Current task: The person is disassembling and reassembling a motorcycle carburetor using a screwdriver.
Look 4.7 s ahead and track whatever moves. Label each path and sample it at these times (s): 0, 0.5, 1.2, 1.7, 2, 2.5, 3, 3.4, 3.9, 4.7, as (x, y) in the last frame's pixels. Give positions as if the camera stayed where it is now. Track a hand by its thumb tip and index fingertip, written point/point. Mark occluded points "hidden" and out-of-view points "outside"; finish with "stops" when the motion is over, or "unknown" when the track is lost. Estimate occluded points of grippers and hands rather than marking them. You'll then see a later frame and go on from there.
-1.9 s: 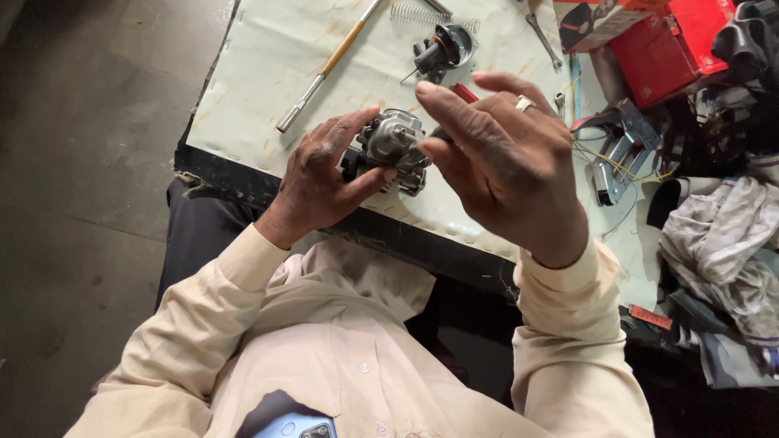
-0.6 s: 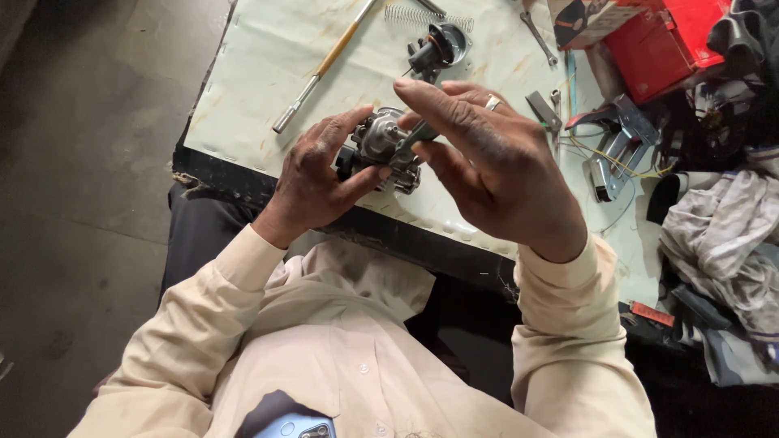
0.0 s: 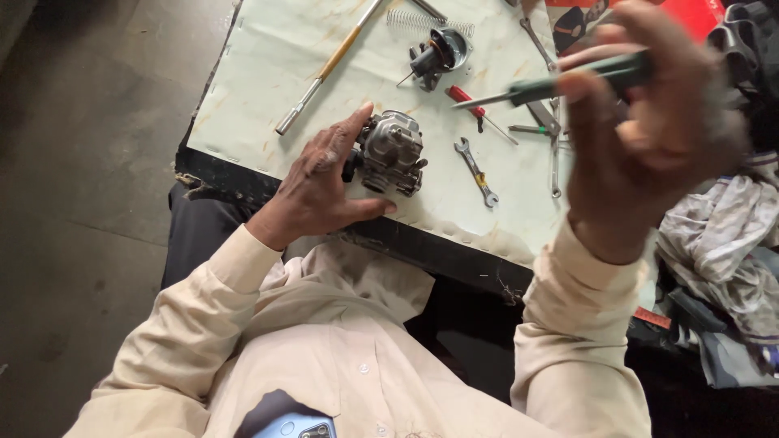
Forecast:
green-handled screwdriver: (554, 85) (577, 66) (523, 138) (524, 145) hidden hidden hidden hidden hidden hidden
black diaphragm slide with needle: (431, 57) (431, 57) (431, 57) (431, 57) (431, 57) (429, 46) (470, 47) (439, 52) (432, 50) (438, 67)
left hand: (385, 207)/(366, 103) (384, 212)/(355, 122) (405, 200)/(358, 103) (382, 176)/(357, 129) (379, 182)/(363, 155) (355, 162)/(344, 149) (317, 102)/(311, 91) (444, 71)/(434, 52) (431, 74)/(431, 33) (420, 90)/(438, 52)
right hand: (563, 76)/(621, 26) (606, 62)/(661, 16) (510, 106)/(525, 89) (529, 100)/(540, 86) (498, 97)/(504, 86) (442, 46)/(451, 32) (499, 32)/(489, 36) (462, 53)/(457, 51) (466, 51)/(454, 49) (476, 44)/(459, 54)

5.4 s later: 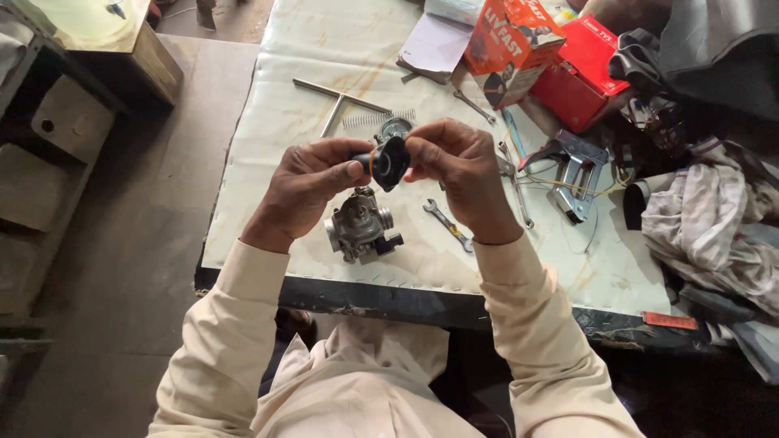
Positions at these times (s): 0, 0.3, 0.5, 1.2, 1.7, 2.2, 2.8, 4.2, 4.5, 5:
black diaphragm slide with needle: (383, 163) (384, 164) (380, 164) (397, 150) (422, 145) (422, 135) (428, 124) (360, 124) stops
left hand: (357, 167)/(371, 150) (358, 174)/(366, 150) (352, 172)/(361, 147) (385, 162)/(386, 131) (412, 133)/(410, 108) (423, 127)/(413, 104) (433, 121)/(432, 75) (365, 144)/(374, 130) (382, 151)/(383, 133) (379, 155)/(379, 129)
right hand: (412, 146)/(405, 142) (401, 156)/(396, 154) (415, 149)/(405, 143) (417, 152)/(414, 141) (435, 143)/(431, 148) (438, 150)/(431, 153) (446, 140)/(447, 133) (406, 166)/(402, 166) (406, 167)/(400, 164) (412, 158)/(410, 148)

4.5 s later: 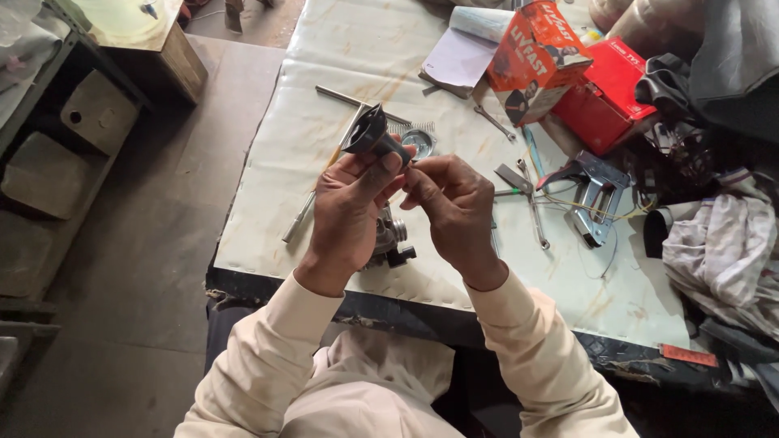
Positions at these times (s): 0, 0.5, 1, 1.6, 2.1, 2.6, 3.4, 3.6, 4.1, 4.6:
metal carburetor body: (386, 240) (386, 240) (386, 240) (386, 240) (383, 225) (391, 231) (381, 230) (381, 222) (399, 220) (396, 220)
black diaphragm slide with needle: (376, 137) (374, 132) (396, 163) (453, 145) (446, 143) (429, 153) (473, 132) (435, 159) (428, 160) (427, 153)
left hand: (389, 159)/(392, 140) (386, 163)/(388, 136) (395, 194)/(388, 155) (395, 251)/(382, 203) (346, 197)/(365, 194) (353, 208)/(391, 213) (333, 214)/(384, 211) (337, 207)/(385, 216) (358, 216)/(404, 241) (417, 258)/(379, 186)
right hand: (414, 175)/(408, 172) (420, 167)/(419, 156) (428, 175)/(422, 152) (455, 148)/(455, 143) (456, 148)/(449, 139) (438, 155)/(433, 149) (480, 138)/(475, 127) (443, 168)/(445, 157) (434, 164)/(432, 157) (433, 156)/(431, 149)

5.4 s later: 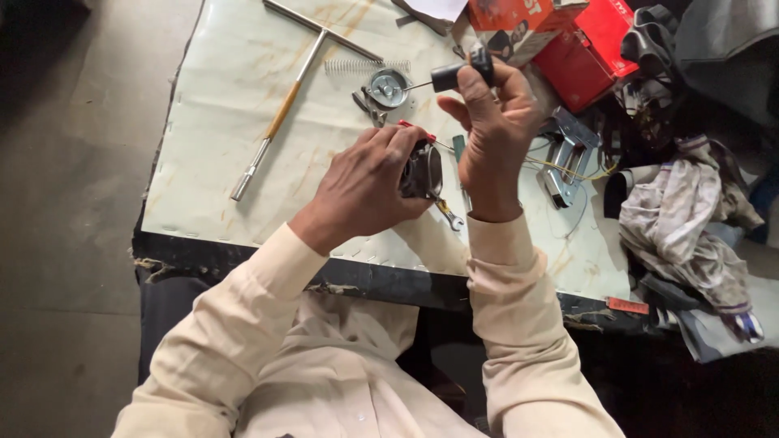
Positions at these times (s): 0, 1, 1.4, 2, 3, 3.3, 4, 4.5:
metal carburetor body: (411, 170) (352, 161) (355, 160) (365, 161) (370, 167) (370, 166) (359, 161) (360, 163)
black diaphragm slide with needle: (466, 73) (373, 143) (370, 148) (375, 155) (379, 162) (380, 161) (361, 152) (364, 155)
left hand: (425, 204)/(425, 131) (386, 194)/(342, 128) (385, 193)/(342, 129) (383, 195)/(343, 126) (389, 201)/(349, 131) (387, 201)/(348, 130) (372, 174)/(340, 108) (372, 176)/(339, 104)
right hand: (468, 72)/(469, 65) (368, 167)/(375, 146) (368, 176)/(374, 145) (413, 140)/(413, 147) (407, 153)/(411, 157) (407, 154)/(414, 156) (398, 146)/(394, 149) (397, 144)/(391, 146)

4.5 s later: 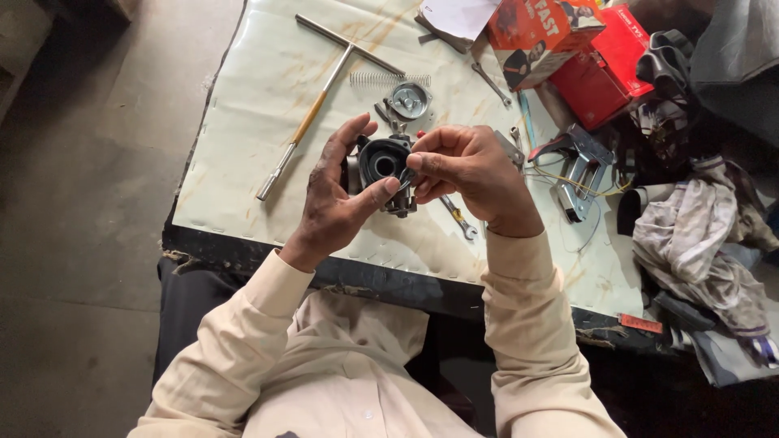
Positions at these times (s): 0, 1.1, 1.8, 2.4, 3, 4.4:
metal carburetor body: (382, 172) (394, 188) (397, 175) (394, 173) (383, 185) (384, 184)
black diaphragm slide with needle: (385, 164) (396, 183) (410, 170) (417, 170) (392, 183) (390, 182)
left hand: (392, 184)/(364, 116) (374, 160)/(384, 148) (392, 140)/(398, 135) (403, 164)/(402, 138) (380, 174)/(381, 146) (390, 219)/(384, 137)
right hand: (417, 155)/(410, 158) (411, 152)/(409, 161) (421, 144)/(416, 148) (421, 145)/(417, 151) (412, 159)/(402, 158) (411, 176)/(398, 157)

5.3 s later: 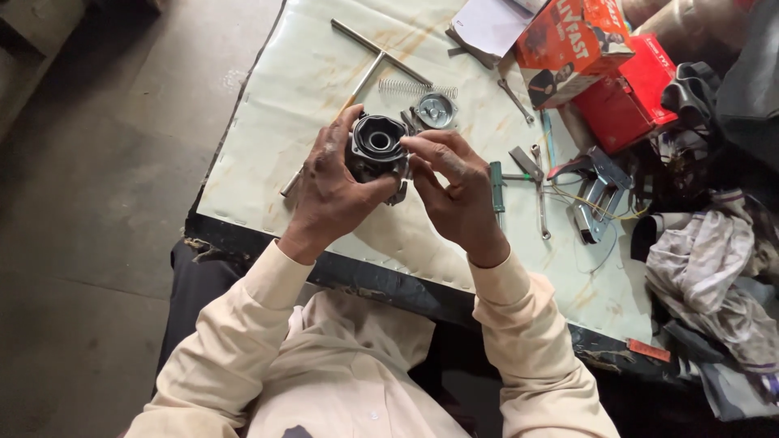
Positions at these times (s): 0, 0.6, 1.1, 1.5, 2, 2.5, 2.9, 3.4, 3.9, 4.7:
metal carburetor body: (379, 152) (381, 154) (382, 154) (382, 155) (379, 156) (381, 155) (390, 165) (390, 169) (389, 189) (385, 189)
black diaphragm slide with needle: (380, 140) (381, 143) (382, 143) (382, 145) (379, 143) (381, 143) (392, 156) (393, 162) (394, 194) (394, 200)
left hand: (391, 176)/(353, 104) (396, 180)/(357, 105) (397, 181)/(359, 106) (396, 183)/(361, 107) (394, 180)/(357, 107) (393, 181)/(359, 105) (396, 193)/(375, 119) (394, 200)/(379, 125) (382, 217)/(374, 147) (378, 211)/(365, 149)
right hand: (416, 166)/(406, 136) (424, 158)/(408, 134) (428, 159)/(411, 134) (432, 157)/(415, 131) (431, 164)/(410, 151) (426, 167)/(407, 155) (431, 148)/(424, 130) (417, 184)/(402, 152) (412, 217)/(398, 183) (439, 138)/(445, 118)

